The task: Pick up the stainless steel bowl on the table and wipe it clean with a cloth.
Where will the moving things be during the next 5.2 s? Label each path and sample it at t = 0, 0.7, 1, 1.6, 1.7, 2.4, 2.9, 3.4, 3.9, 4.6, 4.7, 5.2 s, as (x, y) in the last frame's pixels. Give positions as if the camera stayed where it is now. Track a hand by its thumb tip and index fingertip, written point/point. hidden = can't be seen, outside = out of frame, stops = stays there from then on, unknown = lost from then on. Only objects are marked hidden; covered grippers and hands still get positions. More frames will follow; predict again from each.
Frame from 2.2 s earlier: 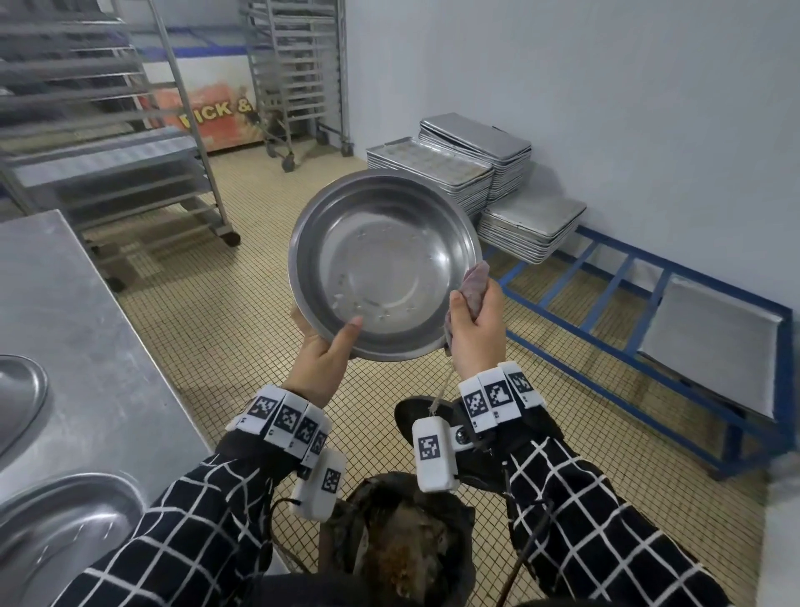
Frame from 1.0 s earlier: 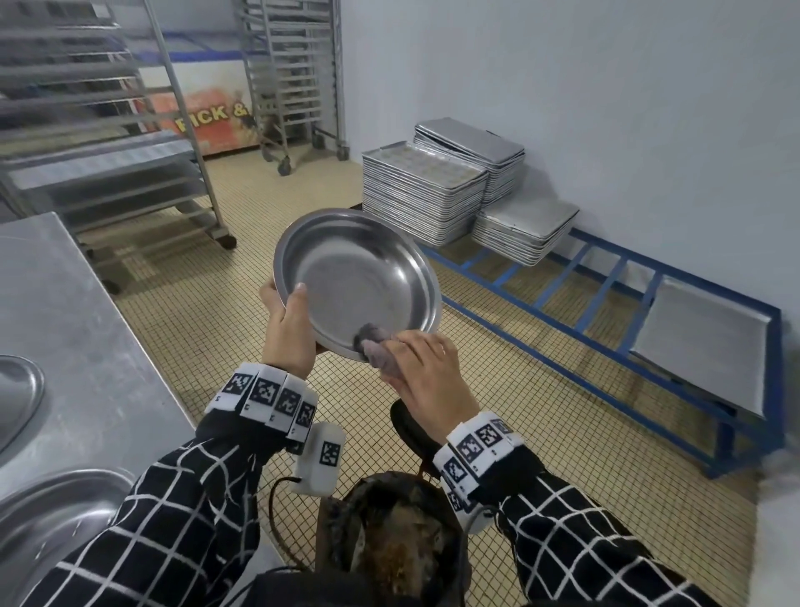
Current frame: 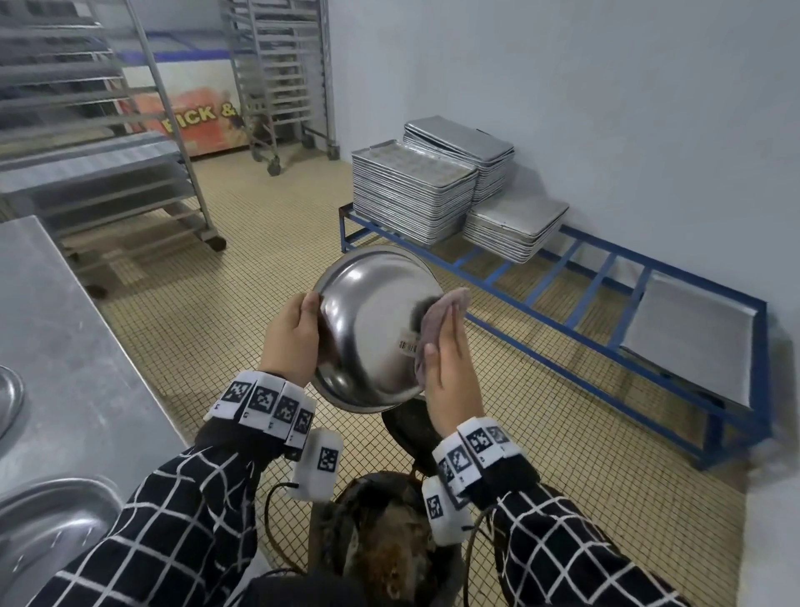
steel bowl with barcode sticker: (378, 329) (368, 313) (378, 313) (373, 312) (378, 315) (373, 333) (369, 327) (382, 341) (369, 371) (351, 352) (349, 357) (374, 357)
small pinkish-grey cloth: (438, 319) (416, 307) (404, 255) (403, 271) (423, 256) (417, 277) (417, 266) (405, 279) (392, 292) (394, 300) (385, 292) hidden
left hand: (313, 292)/(329, 310) (304, 283)/(324, 298) (326, 284)/(346, 294) (329, 281)/(349, 293) (333, 281)/(354, 291) (343, 288)/(348, 313) (346, 280)/(350, 309) (322, 301)/(334, 305) (338, 316)/(344, 337) (319, 304)/(328, 333) (327, 307)/(334, 335) (313, 305)/(321, 336)
right hand: (420, 346)/(440, 305) (400, 350)/(416, 305) (393, 297)/(408, 252) (390, 314)/(402, 269) (419, 287)/(429, 248) (423, 294)/(422, 277) (401, 295)/(408, 260) (456, 308)/(445, 314) (392, 303)/(386, 287) (374, 331)/(375, 294) (362, 331)/(360, 292) (453, 328)/(435, 336)

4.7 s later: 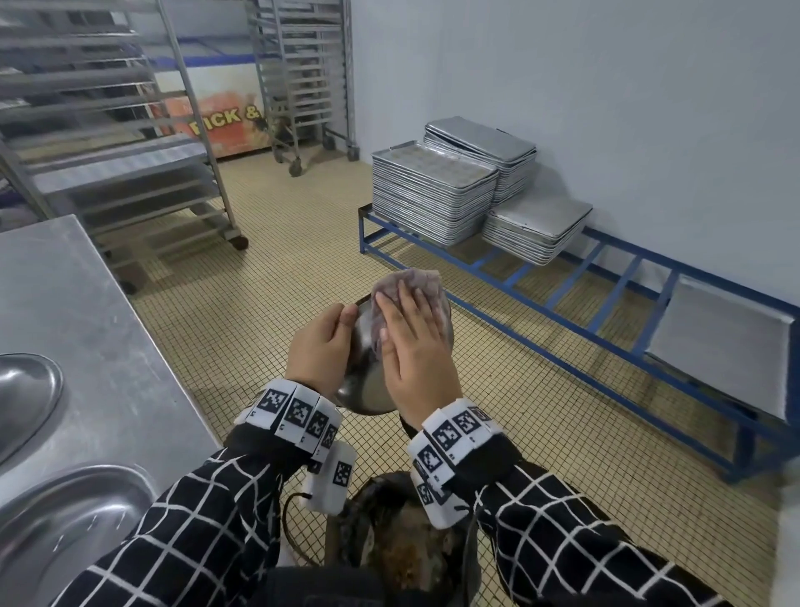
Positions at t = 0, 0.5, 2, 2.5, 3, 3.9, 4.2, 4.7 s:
steel bowl with barcode sticker: (372, 355) (397, 356) (381, 355) (396, 341) (401, 380) (402, 342) (382, 349) (402, 345)
small pinkish-grey cloth: (410, 292) hidden (430, 291) (435, 303) (439, 315) (458, 332) (432, 285) (449, 300)
left hand: (352, 306)/(358, 333) (339, 303)/(346, 334) (365, 297)/(374, 325) (326, 299)/(348, 313) (359, 326)/(368, 320) (347, 298)/(364, 320) (363, 301)/(369, 329) (327, 313)/(342, 317)
right hand: (386, 330)/(385, 291) (477, 329)/(458, 337) (404, 327)/(409, 287) (481, 327)/(466, 329) (435, 315)/(434, 319) (462, 317)/(467, 289) (411, 317)/(415, 276) (489, 319)/(469, 329)

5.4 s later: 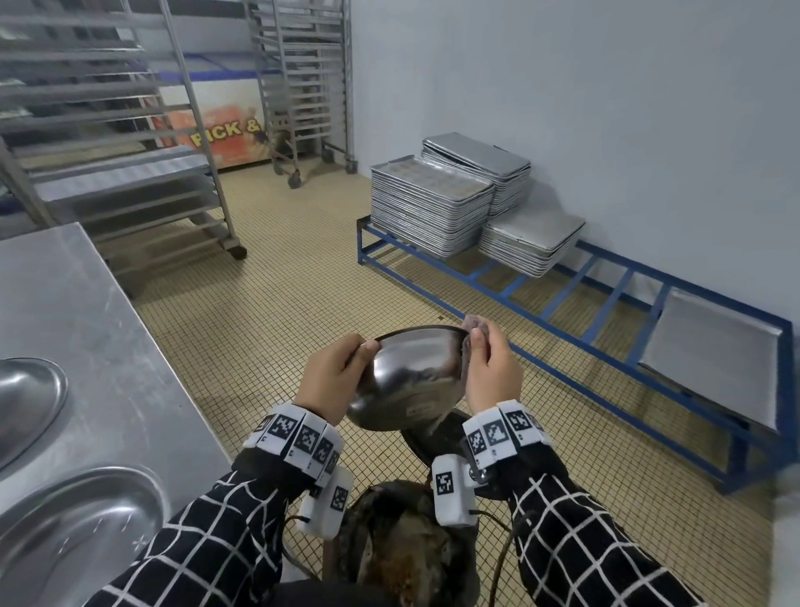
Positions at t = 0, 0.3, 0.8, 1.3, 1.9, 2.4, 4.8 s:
steel bowl with barcode sticker: (410, 377) (413, 370) (360, 349) (315, 381) outside hidden outside
small pinkish-grey cloth: (472, 325) (456, 377) hidden hidden hidden hidden outside
left hand: (373, 342)/(371, 366) (379, 350)/(368, 370) (298, 362)/(275, 316) (211, 422)/(216, 396) outside unknown
right hand: (480, 329)/(470, 321) (463, 320)/(454, 347) (414, 381)/(413, 359) (386, 388)/(394, 393) outside unknown

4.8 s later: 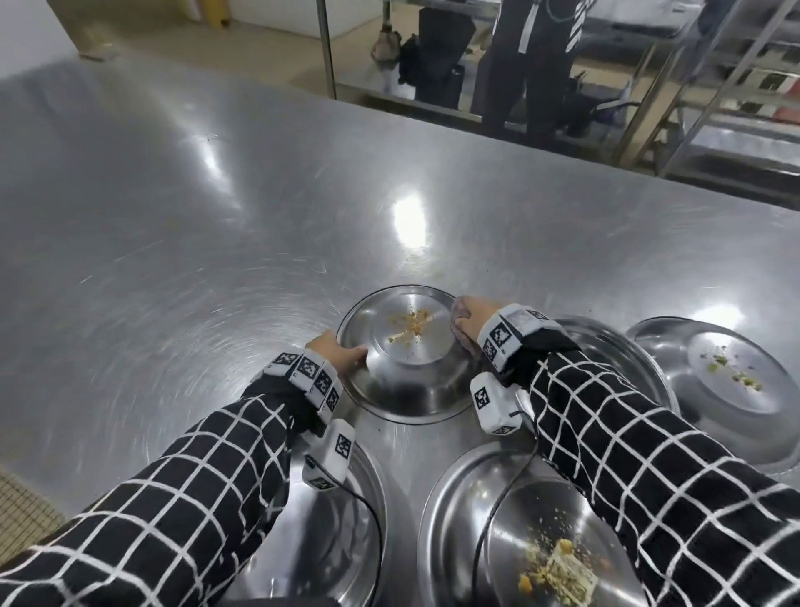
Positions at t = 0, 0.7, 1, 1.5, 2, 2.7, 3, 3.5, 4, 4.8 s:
steel bowl with orange crumbs: (410, 353) (398, 336) (378, 317) (396, 335) (696, 602) outside outside outside outside outside
small pinkish-grey cloth: (459, 313) (458, 317) (450, 297) (501, 322) outside hidden hidden hidden hidden hidden
left hand: (367, 349)/(343, 355) (353, 310)/(334, 313) (317, 296)/(310, 300) (309, 301)/(326, 316) (606, 522)/(577, 517) outside outside outside outside outside
right hand: (447, 325)/(449, 314) (453, 307)/(459, 284) (452, 282)/(446, 280) (520, 294)/(500, 315) outside unknown

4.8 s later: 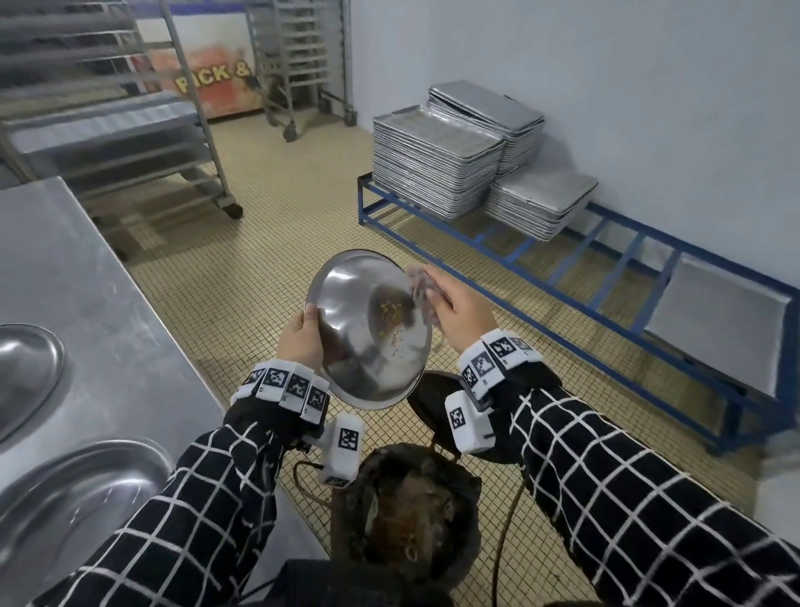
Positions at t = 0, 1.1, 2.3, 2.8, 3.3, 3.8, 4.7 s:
steel bowl with orange crumbs: (370, 328) (379, 329) (404, 296) (394, 291) (394, 291) (414, 309) (416, 338)
small pinkish-grey cloth: (422, 288) (403, 318) (468, 288) (431, 253) (453, 299) (476, 271) (473, 291)
left hand: (310, 303)/(326, 317) (328, 301)/(345, 317) (334, 259)/(359, 275) (335, 263)/(360, 280) (328, 263)/(354, 275) (353, 272)/(374, 287) (379, 287)/(381, 322)
right hand: (431, 290)/(421, 265) (409, 331)/(398, 297) (463, 304)/(484, 265) (396, 303)/(415, 251) (423, 334)/(442, 290) (475, 289)/(481, 256) (476, 296)/(476, 274)

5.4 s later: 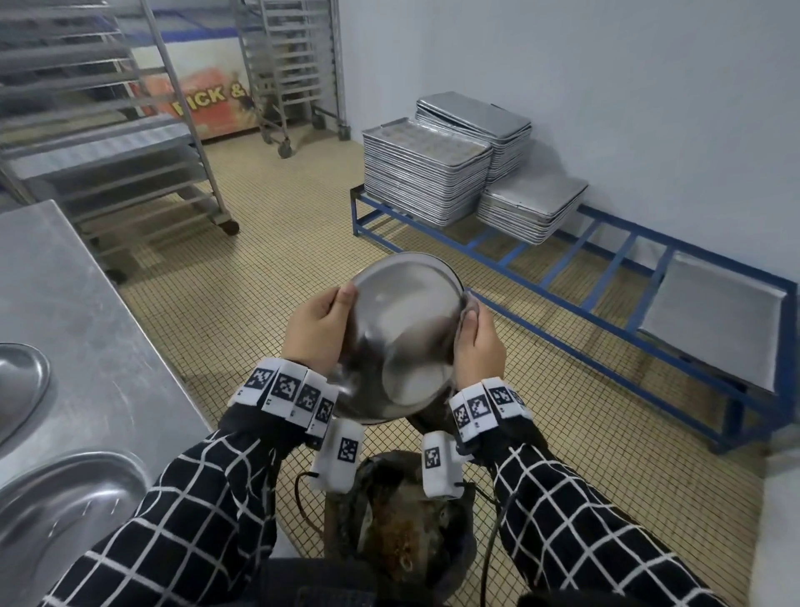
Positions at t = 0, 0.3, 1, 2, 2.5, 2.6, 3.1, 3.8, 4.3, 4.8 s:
steel bowl with orange crumbs: (399, 337) (391, 334) (414, 340) (398, 373) (403, 343) (396, 343) (391, 328) (391, 334) (395, 339) (392, 378)
small pinkish-grey cloth: (466, 310) (437, 280) hidden (438, 303) (467, 318) (443, 305) (453, 286) (461, 279) (481, 283) (423, 289)
left hand: (350, 282)/(357, 316) (365, 284)/(369, 316) (345, 290)/(362, 307) (376, 307)/(376, 335) (356, 287)/(361, 321) (354, 286)/(359, 321) (340, 271)/(354, 301) (333, 274)/(353, 302) (327, 289)/(340, 298) (362, 306)/(359, 335)
right hand: (474, 310)/(469, 293) (413, 310)/(417, 274) (512, 325)/(498, 329) (428, 325)/(427, 300) (460, 319)/(472, 294) (435, 321)/(446, 291) (444, 298)/(455, 273) (459, 287)/(468, 269) (475, 288)/(473, 293) (426, 301)/(425, 279)

